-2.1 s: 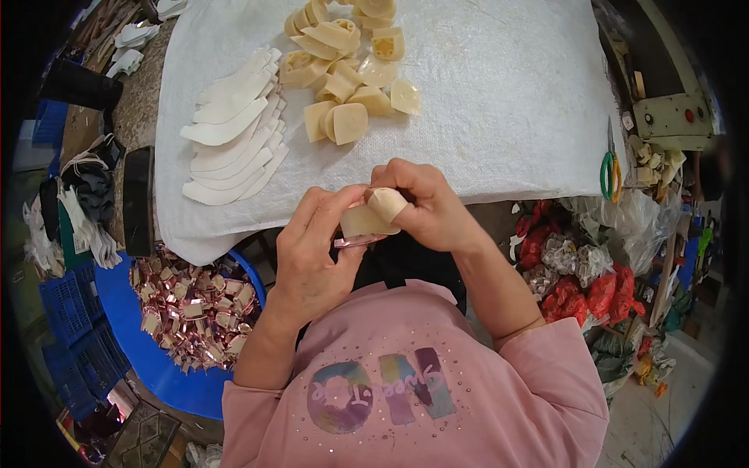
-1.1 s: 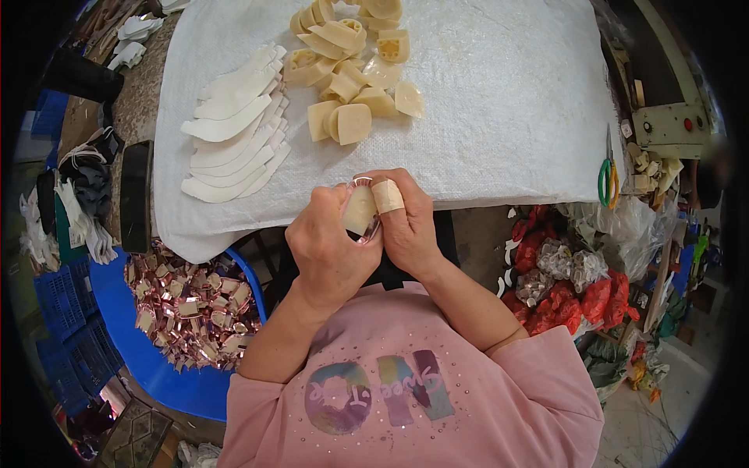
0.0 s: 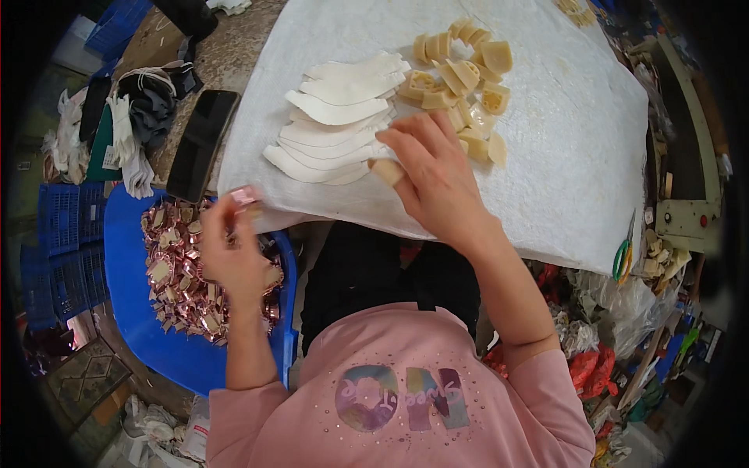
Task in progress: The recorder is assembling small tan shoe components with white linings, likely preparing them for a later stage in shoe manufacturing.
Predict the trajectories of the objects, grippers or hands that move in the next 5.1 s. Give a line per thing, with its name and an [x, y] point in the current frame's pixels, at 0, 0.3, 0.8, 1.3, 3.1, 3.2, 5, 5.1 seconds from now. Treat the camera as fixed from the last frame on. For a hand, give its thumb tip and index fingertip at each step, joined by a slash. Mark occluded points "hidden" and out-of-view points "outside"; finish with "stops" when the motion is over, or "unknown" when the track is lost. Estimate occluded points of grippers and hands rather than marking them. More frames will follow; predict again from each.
tan plastic heel block: [496, 149] [496, 149] [496, 149] [496, 149] [498, 229] [487, 231] [453, 226] [453, 228]
curved white strip with metallic pink back: [335, 112] [335, 112] [318, 96] [322, 96] [407, 198] [409, 198] [433, 227] [434, 229]
left hand: [242, 210]/[234, 193] [136, 286]/[122, 284] [325, 143]/[334, 118] [331, 147]/[338, 130] [394, 193]/[417, 181] [397, 193]/[418, 179] [425, 228]/[429, 209] [428, 230]/[431, 212]
right hand: [395, 166]/[384, 140] [378, 111]/[361, 95] [335, 83]/[323, 79] [345, 82]/[329, 75] [493, 232]/[513, 202] [481, 239]/[502, 210] [446, 239]/[447, 227] [445, 243]/[447, 230]

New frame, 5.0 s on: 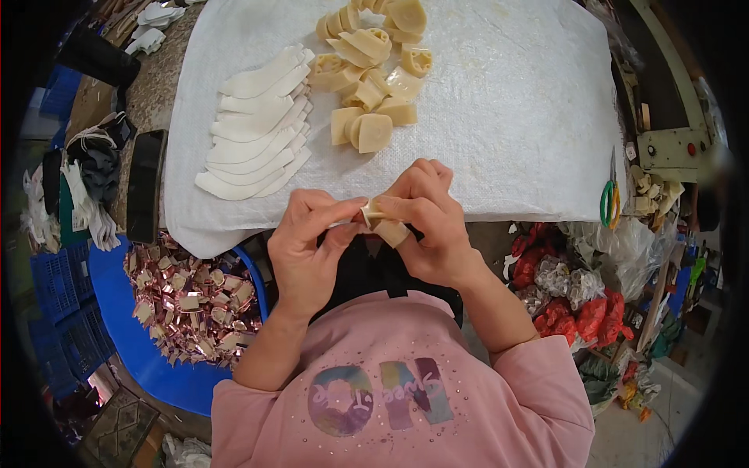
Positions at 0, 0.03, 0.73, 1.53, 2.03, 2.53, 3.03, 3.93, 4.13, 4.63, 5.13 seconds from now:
tan plastic heel block: [377, 213] [377, 215] [357, 207] [382, 225] [371, 225] [381, 220] [377, 207] [393, 204] [379, 221] [396, 245] [375, 223]
curved white strip with metallic pink back: [366, 215] [367, 217] [360, 224] [388, 219] [387, 231] [387, 234] [381, 223] [372, 214] [368, 225] [391, 260] [376, 210]
left hand: [353, 220]/[353, 198] [356, 222]/[356, 201] [355, 225]/[349, 222] [371, 241]/[371, 243] [365, 232]/[358, 238] [377, 231]/[367, 227] [375, 216]/[368, 207] [360, 227]/[377, 184] [372, 217]/[388, 176] [373, 239]/[379, 172] [354, 208]/[356, 169]
right hand: [384, 225]/[375, 214] [383, 230]/[375, 217] [375, 241]/[372, 216] [418, 220]/[391, 210] [402, 211]/[386, 193] [378, 207]/[370, 183] [387, 211]/[387, 194] [398, 225]/[404, 167] [382, 242]/[384, 191] [379, 214]/[374, 218] [388, 224]/[363, 197]

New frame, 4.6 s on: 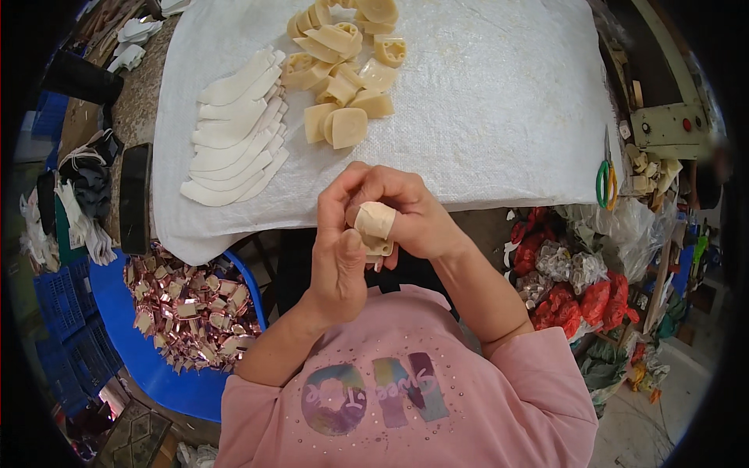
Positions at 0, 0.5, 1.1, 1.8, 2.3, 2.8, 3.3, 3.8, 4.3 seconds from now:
tan plastic heel block: [374, 240] [353, 218] [364, 223] [352, 211] [361, 219] [362, 225] [360, 220] [338, 214] [323, 233]
curved white strip with metallic pink back: [371, 255] [353, 205] [348, 219] [348, 206] [349, 237] [364, 245] [371, 237] [352, 223] [329, 224]
left hand: [345, 235]/[355, 166] [331, 204]/[332, 165] [373, 234]/[351, 166] [375, 265]/[321, 163] [363, 228]/[355, 191] [378, 229]/[352, 198] [381, 219]/[343, 203] [369, 219]/[339, 201] [325, 243]/[324, 231]
right hand: [356, 209]/[353, 213] [366, 218]/[339, 193] [367, 193]/[348, 197] [357, 211]/[365, 192] [373, 181]/[368, 196] [379, 190]/[366, 199] [383, 198]/[359, 188] [380, 205]/[354, 184] [327, 248]/[338, 214]

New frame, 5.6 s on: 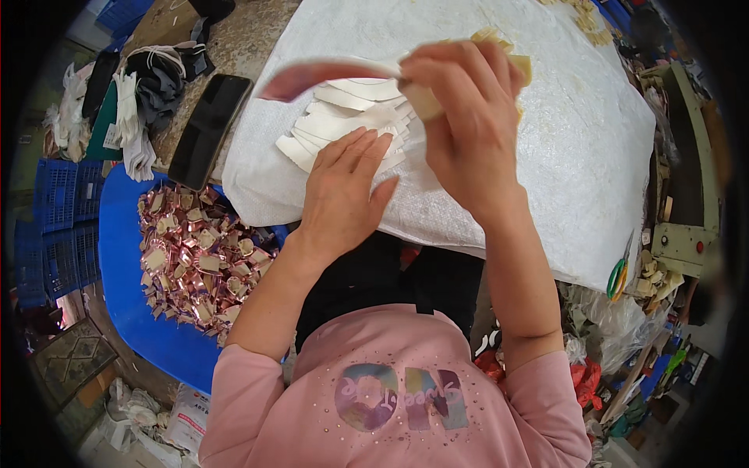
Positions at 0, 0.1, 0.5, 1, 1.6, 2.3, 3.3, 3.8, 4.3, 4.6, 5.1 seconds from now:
tan plastic heel block: [465, 164] [465, 164] [465, 164] [484, 171] [503, 210] [472, 250] [459, 233] [458, 238] [458, 251] [456, 255] [440, 218]
curved white strip with metallic pink back: [331, 73] [367, 122] [372, 177] [418, 178] [408, 187] [429, 214] [428, 228] [435, 232] [439, 242] [436, 248] [437, 224]
left hand: [388, 178]/[388, 141] [398, 190]/[398, 153] [373, 172]/[408, 164] [435, 180]/[452, 158] [414, 186]/[433, 175] [431, 221]/[455, 212] [433, 231]/[433, 221] [438, 242]/[445, 221] [461, 245]/[448, 235] [466, 259]/[452, 251] [427, 232]/[435, 230]
right hand: [424, 102]/[417, 92] [441, 140]/[438, 131] [488, 190]/[505, 156] [465, 189]/[484, 163] [496, 219]/[514, 204] [469, 245]/[494, 245] [466, 258]/[468, 248] [466, 249]/[468, 241] [465, 266]/[465, 257] [464, 268]/[464, 259] [448, 279]/[470, 253]

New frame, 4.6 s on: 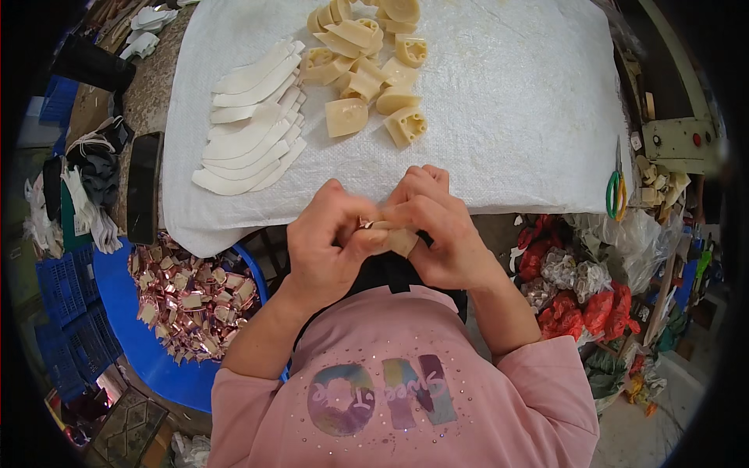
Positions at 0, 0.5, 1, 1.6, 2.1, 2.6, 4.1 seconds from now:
tan plastic heel block: [377, 229] [342, 196] [384, 225] [370, 218] [379, 212] [373, 197] [392, 231]
curved white strip with metallic pink back: [366, 225] [357, 200] [394, 213] [387, 223] [385, 224] [381, 218] [379, 221]
left hand: [389, 230]/[374, 226] [343, 214]/[340, 210] [369, 239]/[373, 234] [362, 226]/[356, 234] [381, 224]/[367, 224] [379, 208]/[367, 198] [361, 226]/[378, 164]
right hand: [405, 237]/[390, 230] [373, 259]/[383, 224] [429, 215]/[403, 206] [398, 213]/[381, 189] [376, 204]/[369, 178] [390, 204]/[386, 188] [380, 191]/[368, 203]

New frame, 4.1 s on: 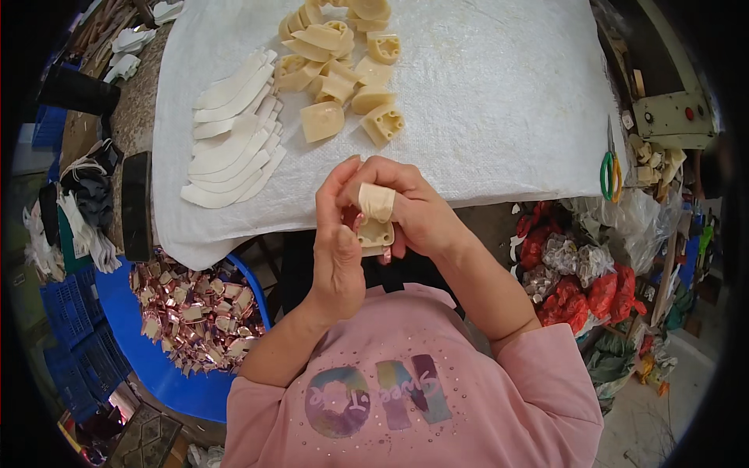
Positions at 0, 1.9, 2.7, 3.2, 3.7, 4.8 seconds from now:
tan plastic heel block: [374, 232] [369, 220] [363, 216] [352, 209] [209, 235] hidden
curved white strip with metallic pink back: [360, 222] [358, 240] [374, 234] [362, 231] [219, 225] hidden
curved white strip with metallic pink back: [227, 152] [227, 152] [227, 152] [227, 152] [227, 152] [189, 167]
left hand: [338, 230]/[357, 166] [373, 225]/[357, 183] [382, 216]/[352, 196] [365, 207]/[337, 188] [218, 241]/[191, 226] [270, 192]/[261, 170]
right hand: [359, 193]/[350, 205] [381, 179]/[380, 197] [380, 191]/[356, 188] [368, 190]/[350, 179] [325, 168]/[309, 148] [207, 145]/[182, 123]

